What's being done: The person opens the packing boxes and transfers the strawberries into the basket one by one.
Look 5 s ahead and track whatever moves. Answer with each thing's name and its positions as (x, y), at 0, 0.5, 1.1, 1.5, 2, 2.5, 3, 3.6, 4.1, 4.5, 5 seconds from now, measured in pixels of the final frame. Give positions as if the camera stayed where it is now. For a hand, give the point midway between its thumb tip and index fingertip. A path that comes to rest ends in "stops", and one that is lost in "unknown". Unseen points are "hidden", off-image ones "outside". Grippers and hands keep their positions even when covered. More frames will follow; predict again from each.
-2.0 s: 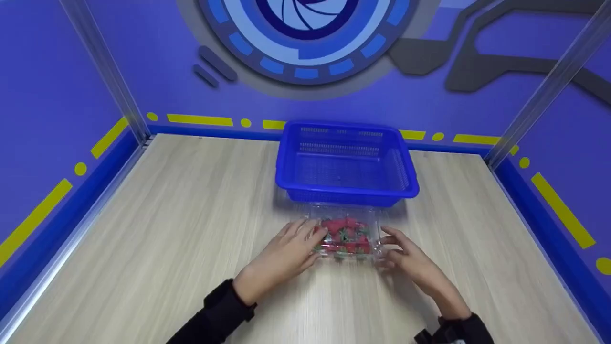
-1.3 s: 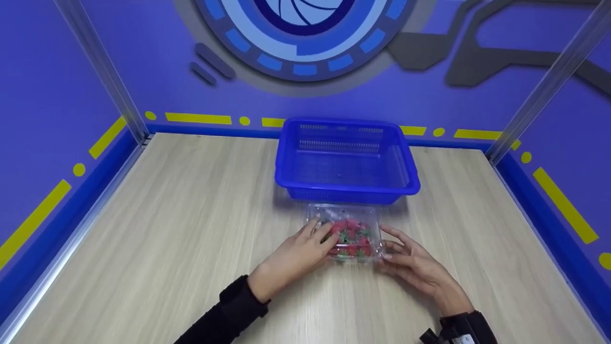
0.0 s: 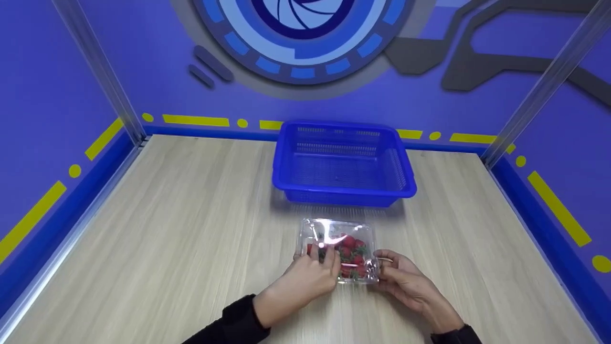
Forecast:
clear plastic clamshell box: (338, 254) (340, 258) (336, 260) (331, 262) (328, 260) (332, 251) (329, 244) (327, 238) stops
red strawberry: hidden hidden hidden hidden (324, 267) (347, 262) (347, 251) (345, 246) stops
red strawberry: hidden hidden hidden hidden hidden (354, 257) (354, 247) (351, 240) stops
red strawberry: hidden hidden hidden hidden (319, 256) (333, 256) (335, 248) (331, 242) stops
red strawberry: hidden hidden hidden hidden (312, 268) (335, 272) (336, 263) (333, 256) stops
left hand: (335, 260) (337, 254) (334, 237) (324, 225) (301, 220) (275, 253) (274, 258) (270, 237) (272, 191) (285, 176) (285, 177)
right hand: (376, 266) (376, 264) (377, 274) (376, 275) (378, 257) (381, 232) (377, 222) (377, 218) (366, 223) (352, 236) (342, 253)

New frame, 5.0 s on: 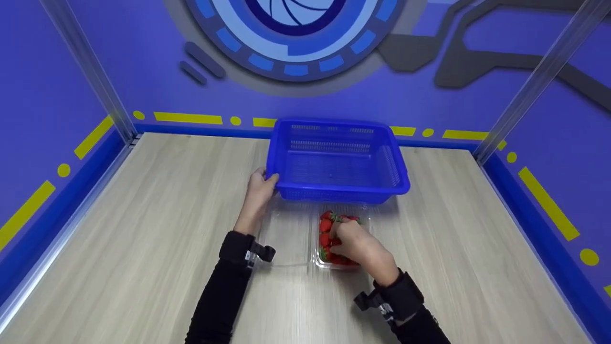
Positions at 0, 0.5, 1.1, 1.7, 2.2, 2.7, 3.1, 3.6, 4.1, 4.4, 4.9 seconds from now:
red strawberry: (336, 243) (335, 244) (337, 233) (357, 155) (363, 158) (361, 160) (362, 163) (358, 165) (356, 164) (356, 160) (331, 160)
right hand: (336, 249) (339, 250) (341, 237) (360, 163) (364, 166) (362, 168) (363, 170) (360, 172) (356, 172) (356, 166) (358, 174)

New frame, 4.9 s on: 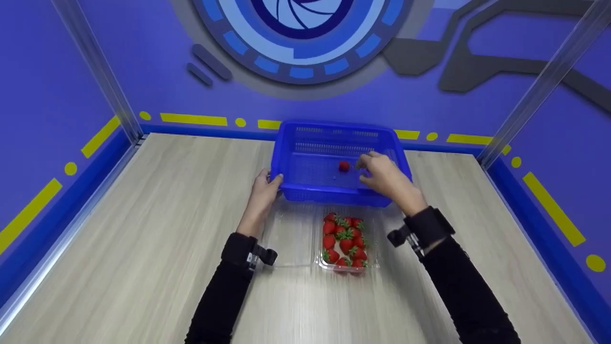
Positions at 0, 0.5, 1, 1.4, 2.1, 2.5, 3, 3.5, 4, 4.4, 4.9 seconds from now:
red strawberry: (346, 245) (346, 245) (341, 243) (339, 242) (346, 238) (355, 218) (372, 196) (375, 196) (374, 189) (370, 176) (368, 175)
right hand: (362, 177) (347, 239) (344, 247) (342, 249) (346, 243) (354, 222) (368, 200) (373, 200) (372, 191) (370, 177) (368, 175)

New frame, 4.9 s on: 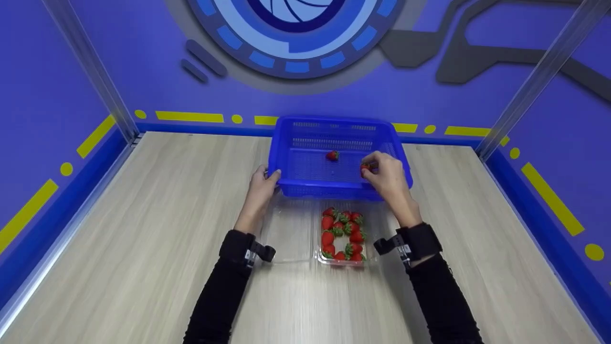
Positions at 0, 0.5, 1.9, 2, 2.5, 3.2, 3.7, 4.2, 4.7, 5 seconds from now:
red strawberry: (327, 238) (327, 238) (326, 237) (326, 236) (327, 236) (329, 237) (330, 235) (355, 207) (384, 196) (389, 195)
right hand: (366, 169) (367, 168) (332, 243) (330, 243) (328, 242) (333, 241) (331, 240) (353, 212) (381, 201) (387, 200)

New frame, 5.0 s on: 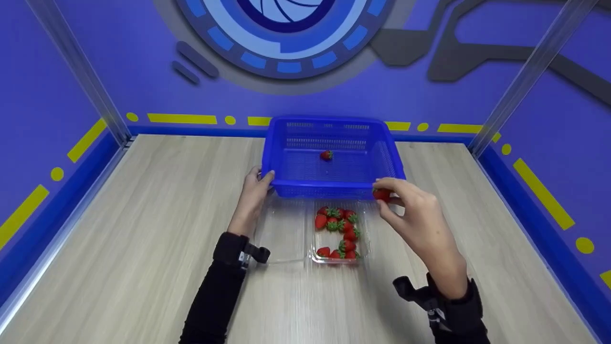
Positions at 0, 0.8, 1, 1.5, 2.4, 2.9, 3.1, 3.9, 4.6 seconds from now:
red strawberry: (382, 194) (375, 187) (370, 169) (376, 147) hidden hidden hidden hidden hidden
right hand: (380, 199) (372, 190) (369, 174) (379, 155) (376, 156) (356, 164) (342, 188) (328, 250) (330, 247)

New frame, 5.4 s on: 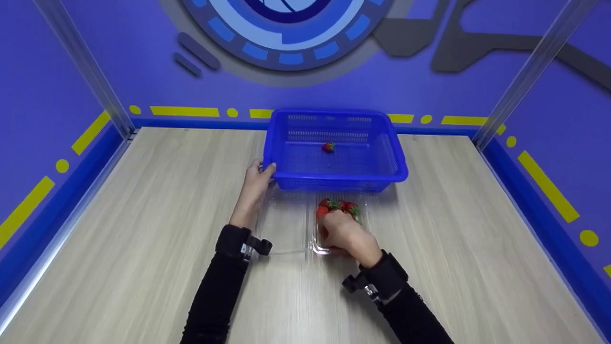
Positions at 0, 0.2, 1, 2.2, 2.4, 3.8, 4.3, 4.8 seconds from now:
red strawberry: hidden hidden (348, 208) (371, 198) (368, 185) (372, 140) (350, 151) (350, 151)
right hand: (332, 242) (331, 242) (346, 215) (367, 204) (364, 190) (373, 150) (373, 151) (368, 162)

